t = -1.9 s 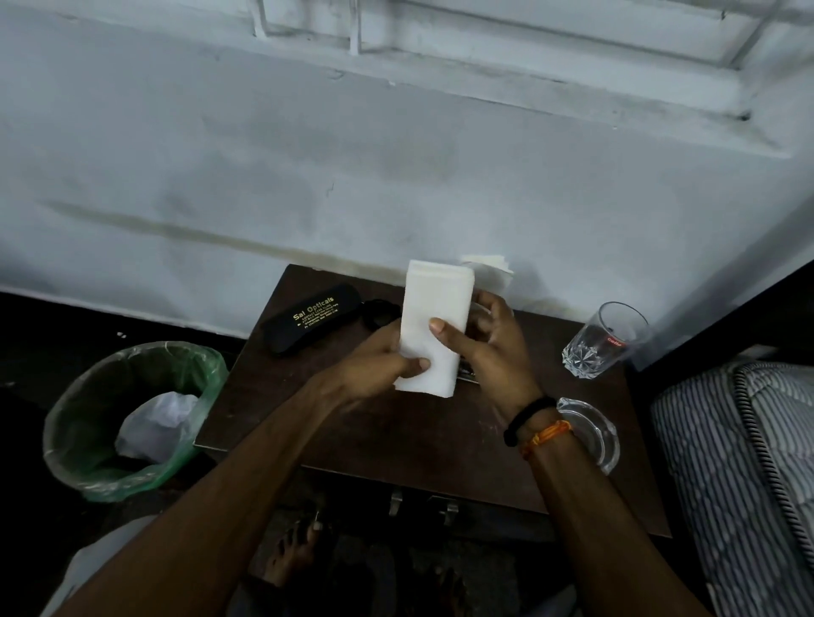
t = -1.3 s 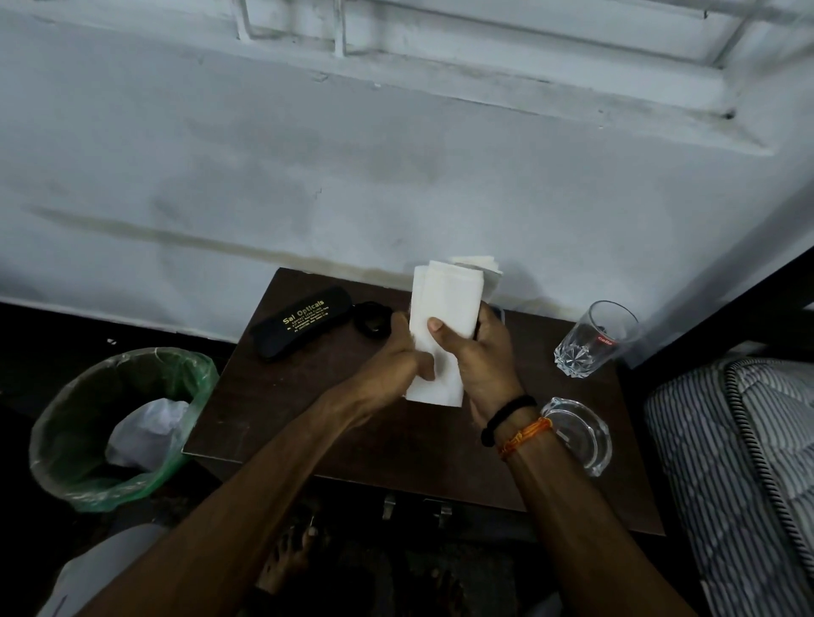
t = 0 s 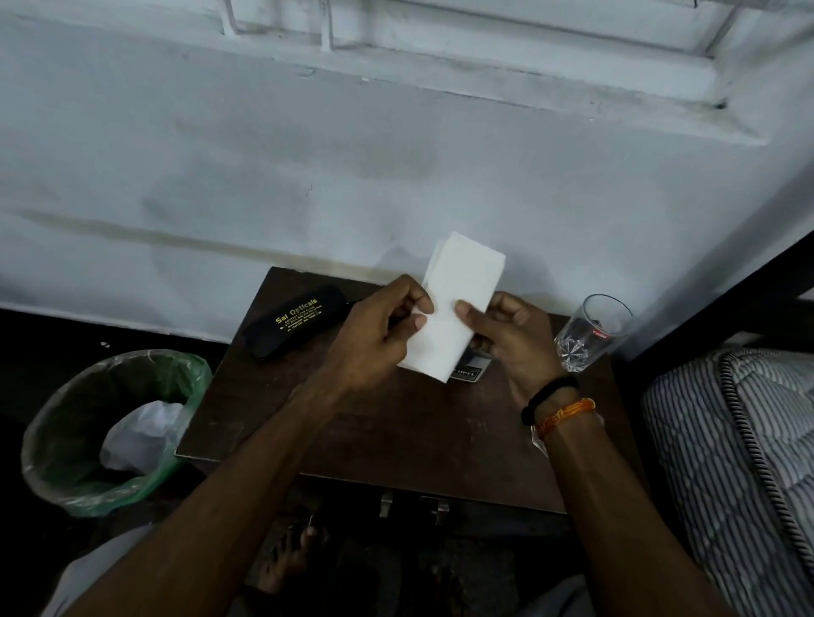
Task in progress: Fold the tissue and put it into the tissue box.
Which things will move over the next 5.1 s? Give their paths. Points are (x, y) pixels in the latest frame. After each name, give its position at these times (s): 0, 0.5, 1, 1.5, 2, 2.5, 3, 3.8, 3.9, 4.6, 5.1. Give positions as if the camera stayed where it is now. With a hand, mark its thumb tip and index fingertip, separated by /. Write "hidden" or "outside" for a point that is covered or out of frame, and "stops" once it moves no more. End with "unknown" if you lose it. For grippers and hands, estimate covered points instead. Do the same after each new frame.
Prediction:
folded white tissue: (453, 305) (464, 276) (469, 267) (465, 286) (460, 285) (472, 263) (477, 266) (468, 264) (467, 268) (466, 279) (464, 293)
left hand: (421, 320)/(425, 314) (435, 305)/(442, 296) (433, 309)/(459, 268) (434, 335)/(466, 254) (431, 337)/(452, 242) (447, 297)/(444, 287) (457, 299)/(461, 271) (450, 300)/(444, 278) (450, 300)/(437, 288) (444, 302)/(440, 301) (441, 314)/(432, 306)
right hand: (458, 308)/(462, 306) (456, 320)/(468, 289) (457, 317)/(475, 283) (468, 307)/(487, 281) (463, 316)/(519, 229) (467, 302)/(481, 286) (484, 270)/(492, 270) (455, 320)/(475, 309) (457, 315)/(479, 311) (467, 306)/(475, 305) (466, 316)/(473, 310)

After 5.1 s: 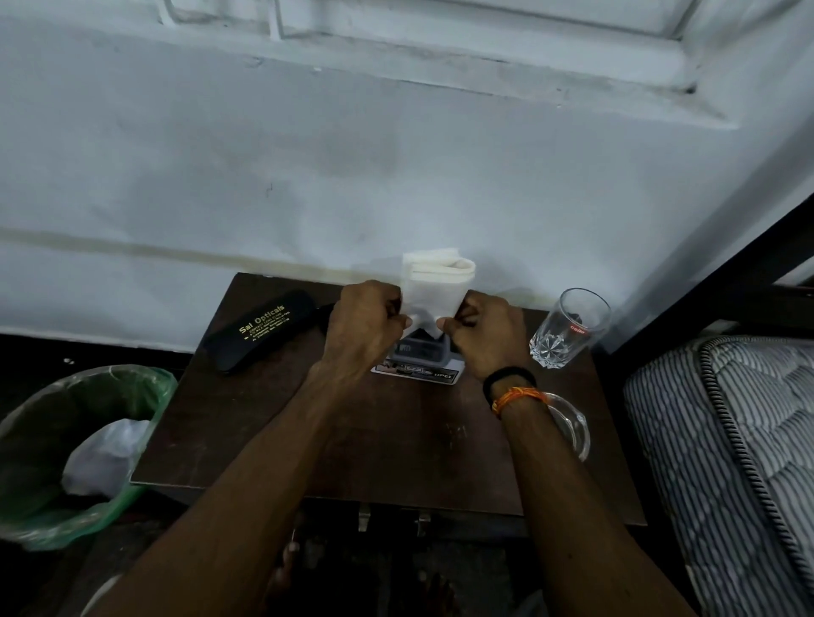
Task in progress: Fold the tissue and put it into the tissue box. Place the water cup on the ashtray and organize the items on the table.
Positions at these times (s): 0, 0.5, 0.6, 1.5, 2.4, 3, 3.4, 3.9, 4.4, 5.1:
left hand: (413, 318)/(403, 310) (410, 310)/(392, 298) (409, 312)/(390, 296) (415, 314)/(403, 304) (412, 296)/(401, 304) (389, 307)/(375, 286) (377, 350)/(347, 322) (438, 436)/(436, 405) (443, 444)/(445, 410) (446, 447)/(447, 411)
right hand: (439, 318)/(446, 312) (442, 318)/(450, 315) (441, 321)/(447, 318) (436, 308)/(445, 297) (442, 300)/(451, 300) (456, 311)/(461, 297) (469, 367)/(472, 363) (536, 375)/(534, 378) (550, 364)/(563, 359) (542, 314)/(615, 313)

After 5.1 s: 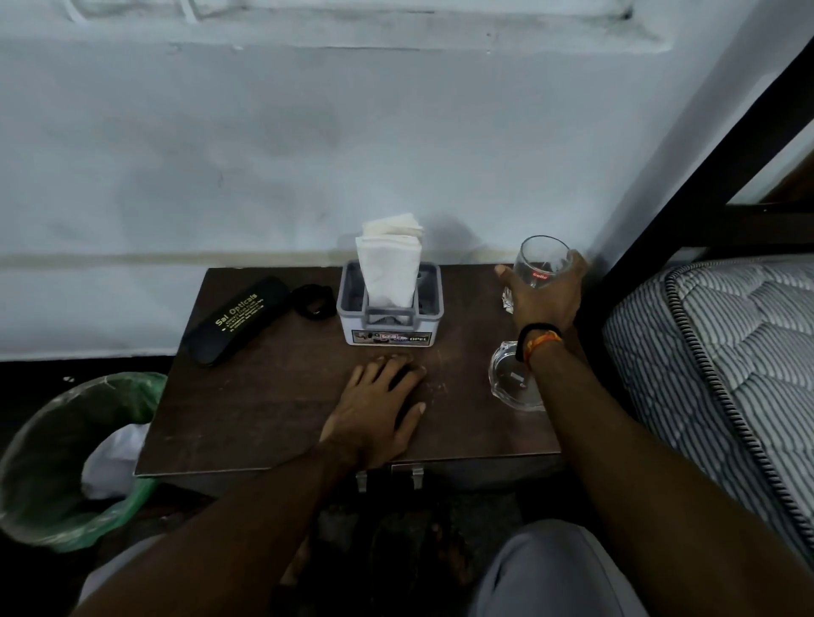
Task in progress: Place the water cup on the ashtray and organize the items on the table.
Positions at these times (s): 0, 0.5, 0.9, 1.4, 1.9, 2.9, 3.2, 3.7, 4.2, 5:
clear drinking glass: (537, 270) (527, 272) (537, 323) (532, 346) (529, 356) (522, 276) stops
glass ashtray: (518, 377) (518, 377) (518, 377) (518, 377) (513, 381) (509, 300) (505, 295) (511, 301) stops
grey plastic tissue box: (390, 310) (390, 310) (390, 310) (390, 310) (390, 310) (390, 310) (390, 310) (390, 310) (390, 310) (421, 294)
left hand: (420, 403)/(420, 370) (405, 396)/(404, 363) (410, 402)/(410, 368) (413, 403)/(411, 368) (412, 413)/(410, 378) (420, 403)/(418, 368) (416, 400)/(415, 367) (418, 392)/(411, 356) (363, 372)/(332, 336) (396, 353)/(371, 293)
right hand: (498, 266)/(569, 255) (493, 265)/(554, 252) (498, 317)/(564, 302) (498, 343)/(561, 320) (475, 398)/(546, 355) (479, 315)/(525, 287) (477, 305)/(519, 278) (491, 325)/(514, 316) (419, 354)/(441, 332) (428, 328)/(447, 318)

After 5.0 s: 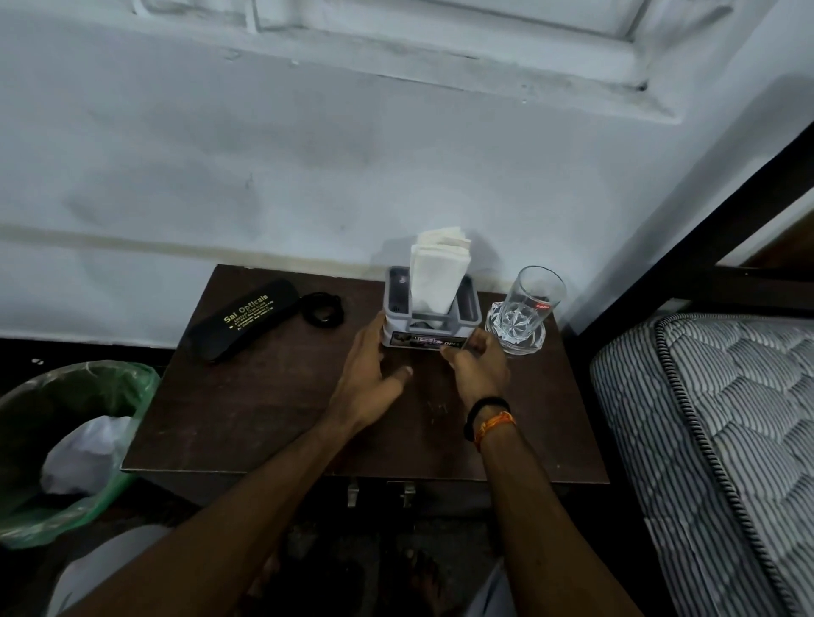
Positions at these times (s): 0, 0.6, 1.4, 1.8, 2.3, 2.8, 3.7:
grey plastic tissue box: (431, 315) (453, 315) stops
black glasses case with gold lettering: (244, 319) (250, 326) (250, 316) (255, 316) (253, 313) (265, 310) (272, 313)
left hand: (409, 371)/(390, 310) (318, 333)/(322, 314) (235, 340)/(238, 291) (227, 336)/(245, 289) (226, 335)/(249, 288) (241, 335)/(262, 285) (267, 335)/(278, 283)
right hand: (441, 350)/(461, 341) (377, 341)/(373, 342) (333, 330)/(323, 312) (351, 336)/(345, 320) (358, 337)/(345, 314) (357, 338)/(351, 321) (346, 327)/(344, 314)

